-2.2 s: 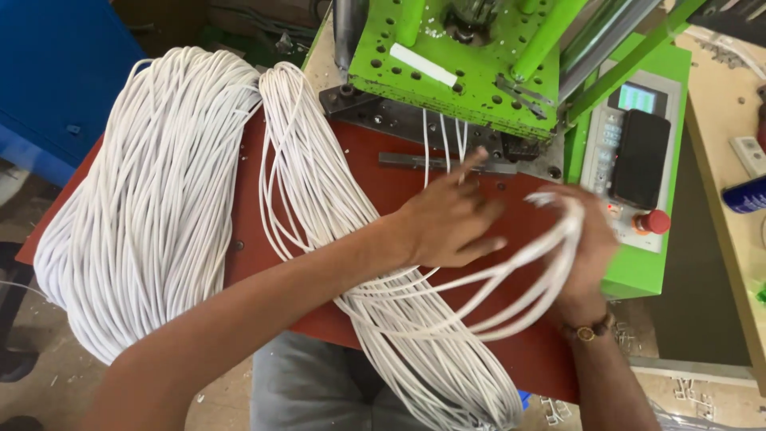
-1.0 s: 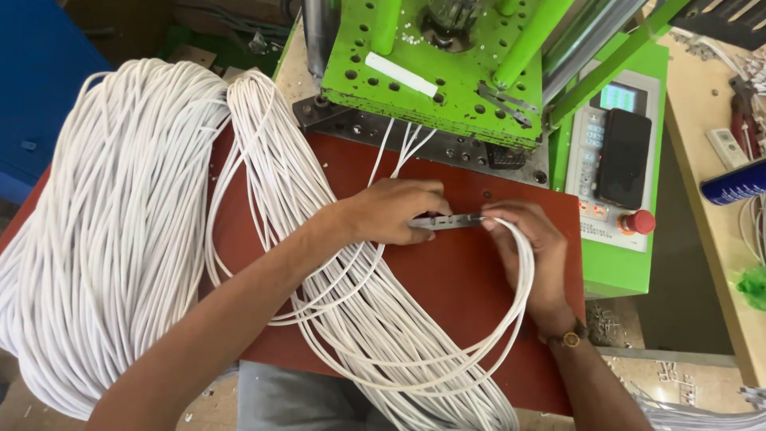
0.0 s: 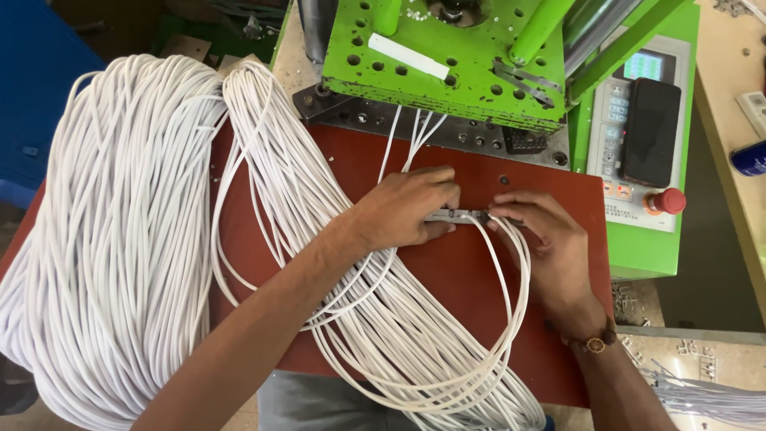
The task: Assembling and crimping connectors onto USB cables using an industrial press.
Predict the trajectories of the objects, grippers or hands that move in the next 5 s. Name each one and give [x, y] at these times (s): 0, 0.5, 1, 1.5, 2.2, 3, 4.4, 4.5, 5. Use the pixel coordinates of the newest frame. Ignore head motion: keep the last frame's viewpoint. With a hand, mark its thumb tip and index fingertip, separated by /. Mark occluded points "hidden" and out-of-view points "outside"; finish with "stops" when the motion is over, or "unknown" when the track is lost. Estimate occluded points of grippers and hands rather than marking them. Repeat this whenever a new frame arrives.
grey metal fixture bar: [474, 217] [469, 216] [476, 218] [489, 215] [490, 216] [498, 208] [491, 210] stops
small bunch of four white cables: [512, 317] [511, 317] [495, 319] [508, 316] [510, 314] stops
right hand: [493, 227]/[494, 206] [489, 222]/[489, 206] [498, 232]/[488, 213] [515, 226]/[516, 206] [513, 219]/[511, 204] [539, 215]/[540, 200] [506, 223]/[507, 207] [505, 224]/[507, 209] [528, 231]/[522, 195]

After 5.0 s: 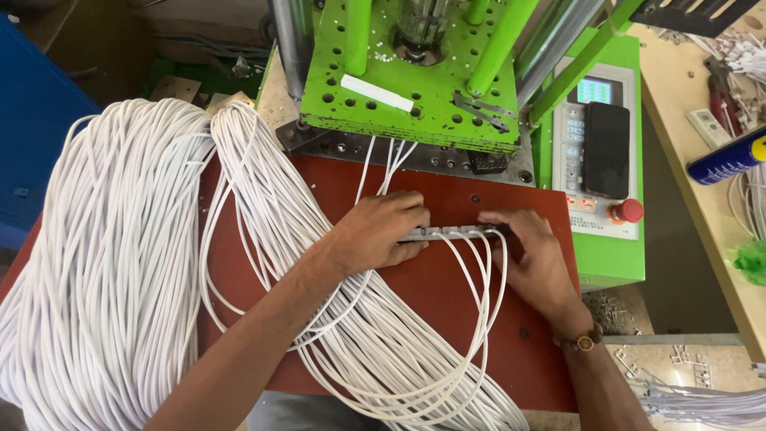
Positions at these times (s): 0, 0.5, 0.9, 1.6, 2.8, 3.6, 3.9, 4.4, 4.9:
grey metal fixture bar: [462, 232] [457, 230] [454, 227] [453, 240] [443, 240] [444, 238] [448, 239] [440, 245] [440, 245]
small bunch of four white cables: [483, 321] [477, 314] [476, 309] [470, 309] [464, 306] [468, 311] [471, 315] [471, 306] [471, 306]
thin flat metal pry tool: [480, 114] [480, 114] [479, 135] hidden hidden hidden [502, 210] hidden hidden
left hand: [419, 250]/[416, 232] [418, 247]/[416, 233] [415, 243]/[414, 225] [412, 251]/[413, 241] [410, 254]/[409, 243] [410, 258]/[408, 244] [408, 258]/[408, 239] [401, 242]/[414, 224] [402, 235]/[413, 221]
right hand: [494, 247]/[485, 214] [530, 185]/[530, 151] [480, 153]/[482, 135] [511, 262]/[505, 247] [489, 257]/[480, 236] [505, 247]/[484, 226] [511, 222]/[503, 206] [395, 103]/[406, 97] [437, 113]/[434, 114]

